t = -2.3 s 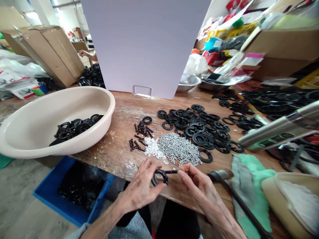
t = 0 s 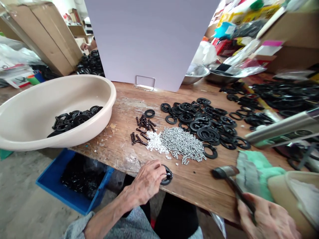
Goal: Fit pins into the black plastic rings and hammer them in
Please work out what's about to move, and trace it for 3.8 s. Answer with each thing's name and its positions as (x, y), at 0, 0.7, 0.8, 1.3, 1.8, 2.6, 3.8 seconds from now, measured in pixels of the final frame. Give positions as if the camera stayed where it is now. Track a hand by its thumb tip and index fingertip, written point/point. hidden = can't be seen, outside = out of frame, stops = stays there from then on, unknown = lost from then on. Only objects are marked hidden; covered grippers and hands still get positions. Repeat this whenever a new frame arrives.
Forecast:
hammer: (236, 188) (239, 192) (214, 190) (205, 191) (243, 182) (240, 183) (240, 183)
left hand: (164, 174)/(165, 180) (166, 176)/(167, 182) (166, 176)/(167, 182) (165, 176)/(166, 181) (163, 176)/(167, 180) (160, 169)/(160, 175) (160, 173)/(163, 178)
right hand: (239, 203)/(244, 196) (241, 204)/(239, 204) (220, 206)/(215, 196) (204, 214)/(196, 194) (250, 194)/(247, 186) (191, 168)/(187, 167) (172, 176)/(171, 178)

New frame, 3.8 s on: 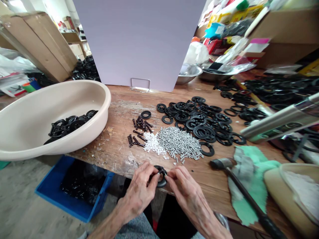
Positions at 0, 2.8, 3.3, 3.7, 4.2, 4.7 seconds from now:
hammer: (234, 178) hidden hidden hidden (240, 175) (240, 175)
black plastic ring: (159, 176) (155, 169) (58, 120) hidden hidden hidden
black plastic pin: (161, 173) (157, 169) hidden hidden hidden hidden
left hand: (158, 174)/(161, 179) (159, 173)/(160, 171) (65, 117)/(63, 115) (118, 141)/(121, 142) (142, 146)/(145, 145) (145, 138)/(146, 141)

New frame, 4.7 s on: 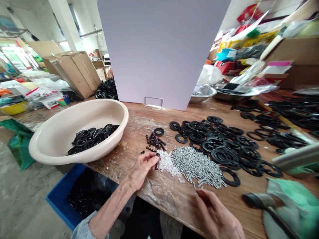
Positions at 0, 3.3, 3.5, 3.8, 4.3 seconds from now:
black plastic pin: (157, 161) hidden (211, 220) (212, 217) (189, 197)
left hand: (160, 157)/(160, 160) (173, 184)/(175, 186) (180, 200)/(174, 187) (182, 209)/(188, 192) (186, 200)/(188, 201)

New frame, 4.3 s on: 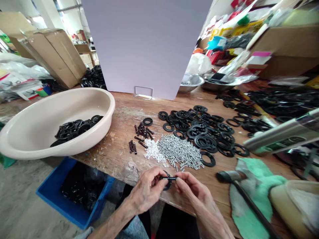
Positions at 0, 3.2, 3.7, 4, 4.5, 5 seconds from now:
black plastic pin: (169, 179) (166, 179) (166, 179) (167, 177) (168, 179) (162, 176)
left hand: (167, 181)/(169, 182) (161, 179)/(165, 183) (161, 178)/(165, 182) (162, 177)/(162, 182) (165, 178)/(164, 183) (158, 179)/(160, 181)

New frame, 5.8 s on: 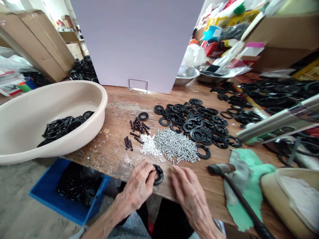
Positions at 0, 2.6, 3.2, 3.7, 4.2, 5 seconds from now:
hammer: (232, 185) hidden (192, 187) hidden hidden (195, 188)
left hand: (154, 171)/(157, 176) (161, 176)/(164, 175) (163, 177)/(164, 176) (161, 178)/(163, 178) (160, 179)/(162, 178) (159, 179)/(160, 177)

